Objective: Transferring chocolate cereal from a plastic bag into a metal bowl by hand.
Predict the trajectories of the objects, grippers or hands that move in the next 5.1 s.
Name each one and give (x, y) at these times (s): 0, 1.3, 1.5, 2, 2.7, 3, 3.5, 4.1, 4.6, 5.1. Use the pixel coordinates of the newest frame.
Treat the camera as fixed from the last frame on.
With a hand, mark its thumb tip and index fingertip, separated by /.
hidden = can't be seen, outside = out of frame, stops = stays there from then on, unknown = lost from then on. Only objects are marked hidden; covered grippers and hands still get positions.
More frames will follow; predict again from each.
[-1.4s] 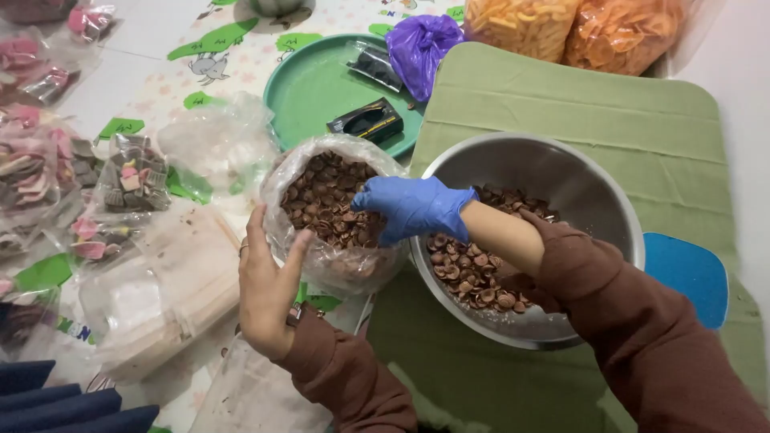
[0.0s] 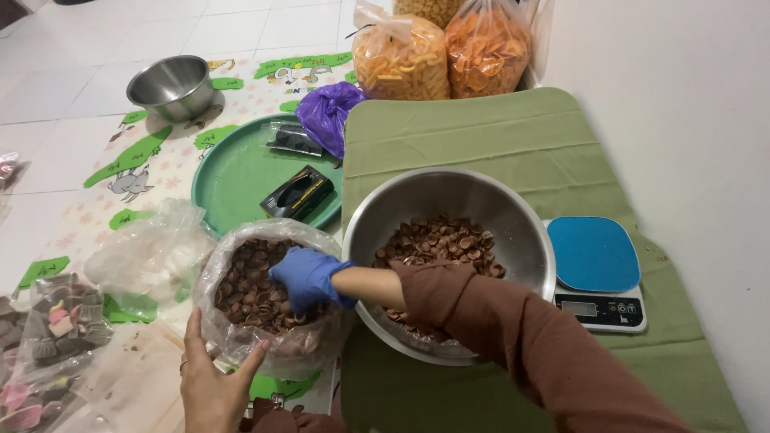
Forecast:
handful of chocolate cereal: hidden hidden hidden hidden hidden (247, 286) (363, 239) (417, 236) (414, 239) (414, 242)
right hand: (286, 306)/(285, 294) (281, 336)/(246, 299) (282, 342)/(242, 298) (285, 329)/(250, 295) (262, 306)/(242, 285) (250, 307)/(233, 281) (367, 258)/(341, 241) (414, 253)/(406, 240) stops

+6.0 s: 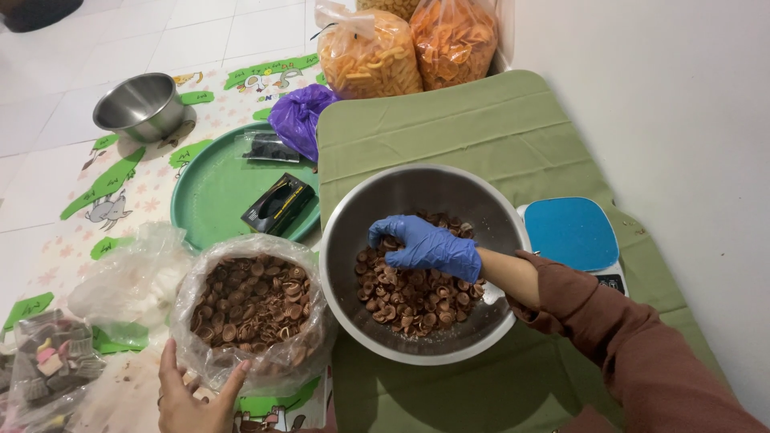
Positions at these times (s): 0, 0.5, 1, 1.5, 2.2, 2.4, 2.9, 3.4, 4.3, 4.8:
right hand: (392, 256)/(372, 247) (391, 257)/(372, 248) (395, 254)/(368, 246) (396, 253)/(370, 250) (305, 280)/(286, 280) (254, 327)/(234, 322) (249, 312)/(231, 297) (202, 316)/(196, 297) (266, 359)/(190, 327) (264, 355)/(199, 330)

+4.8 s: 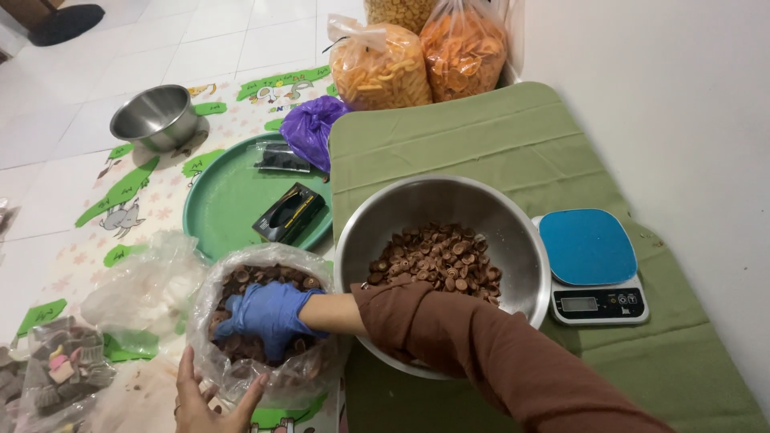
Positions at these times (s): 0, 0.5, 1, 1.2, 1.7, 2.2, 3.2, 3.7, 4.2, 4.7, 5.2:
handful of chocolate cereal: hidden hidden hidden hidden (238, 320) (314, 257) hidden hidden hidden hidden hidden
right hand: (275, 361)/(211, 335) (266, 346)/(214, 332) (269, 341)/(219, 333) (265, 349)/(220, 333) (250, 334)/(236, 321) (309, 286)/(288, 257) (410, 262)/(384, 250) (298, 332)/(277, 297) (297, 354)/(284, 299) (296, 357)/(255, 312) (289, 356)/(258, 321)

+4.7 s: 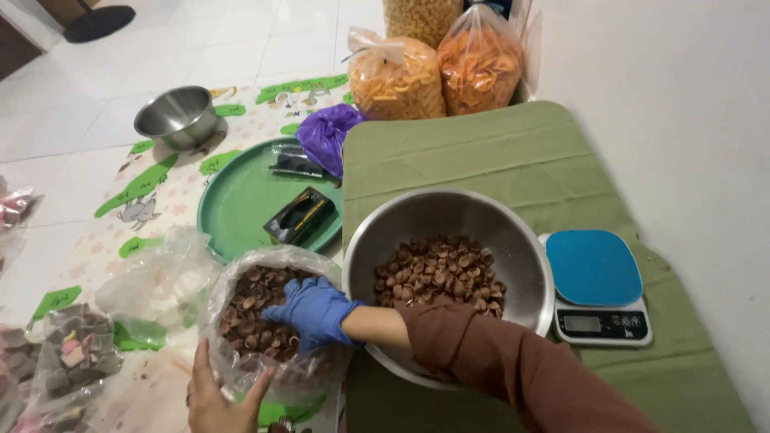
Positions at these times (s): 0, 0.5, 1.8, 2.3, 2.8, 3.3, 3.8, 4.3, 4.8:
handful of chocolate cereal: hidden hidden (273, 305) (407, 263) hidden hidden hidden hidden hidden
left hand: (271, 367)/(198, 341) (271, 371)/(200, 342) (270, 372)/(196, 346) (269, 366)/(194, 341) (245, 386)/(173, 377) (282, 375)/(206, 360) (244, 338)/(203, 338) (358, 358)/(310, 308) (330, 354)/(328, 343)
right hand: (297, 359)/(261, 312) (291, 357)/(263, 322) (272, 322)/(255, 304) (411, 279)/(387, 260) (416, 307)/(388, 264) (424, 343)/(387, 304) (423, 347)/(389, 303) (375, 304)/(363, 286) (333, 329)/(317, 328)

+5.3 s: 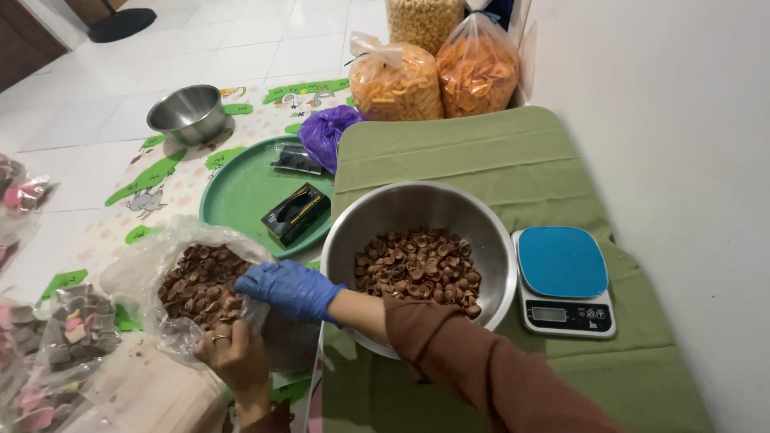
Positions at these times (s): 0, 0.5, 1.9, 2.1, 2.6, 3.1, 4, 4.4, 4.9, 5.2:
clear plastic bag of chocolate cereal: (207, 292) (231, 296) (240, 310) (245, 309) (255, 311) (253, 300) (245, 305) stops
handful of chocolate cereal: hidden hidden hidden hidden hidden hidden hidden (238, 300) (234, 293) (234, 274)
left hand: (235, 324)/(246, 337) (268, 323)/(271, 330) (325, 358)/(310, 358) (212, 331)/(201, 332) (203, 299)/(180, 304) (190, 298)/(180, 288) (229, 312)/(165, 299) (232, 321)/(166, 301) (230, 323)/(175, 300) (224, 321)/(176, 303)
right hand: (272, 295)/(239, 290) (281, 300)/(268, 303) (268, 337)/(231, 308) (264, 336)/(242, 299) (249, 334)/(232, 283) (251, 332)/(218, 294) (258, 333)/(231, 304) (235, 318)/(234, 307) (227, 307)/(225, 291) (219, 299)/(214, 278)

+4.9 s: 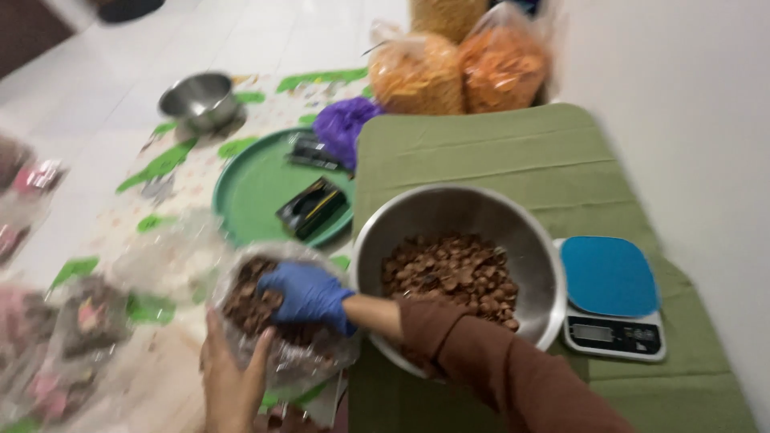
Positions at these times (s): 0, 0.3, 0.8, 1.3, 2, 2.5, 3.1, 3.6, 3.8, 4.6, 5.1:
handful of chocolate cereal: (269, 301) (273, 282) (397, 242) hidden hidden hidden hidden hidden hidden hidden hidden
handful of chocolate cereal: hidden hidden hidden hidden hidden hidden hidden (263, 294) (297, 266) hidden hidden
left hand: (268, 334)/(209, 307) (264, 333)/(212, 312) (266, 330)/(209, 313) (284, 349)/(216, 305) (284, 358)/(214, 315) stops
right hand: (263, 316)/(260, 298) (259, 309)/(252, 286) (386, 273)/(379, 249) (307, 317)/(285, 294) (290, 352)/(251, 313) (289, 350)/(254, 319) (290, 323)/(261, 314) (265, 320)/(244, 304) (300, 292)/(273, 268) (392, 290)/(376, 267) (311, 352)/(307, 307)

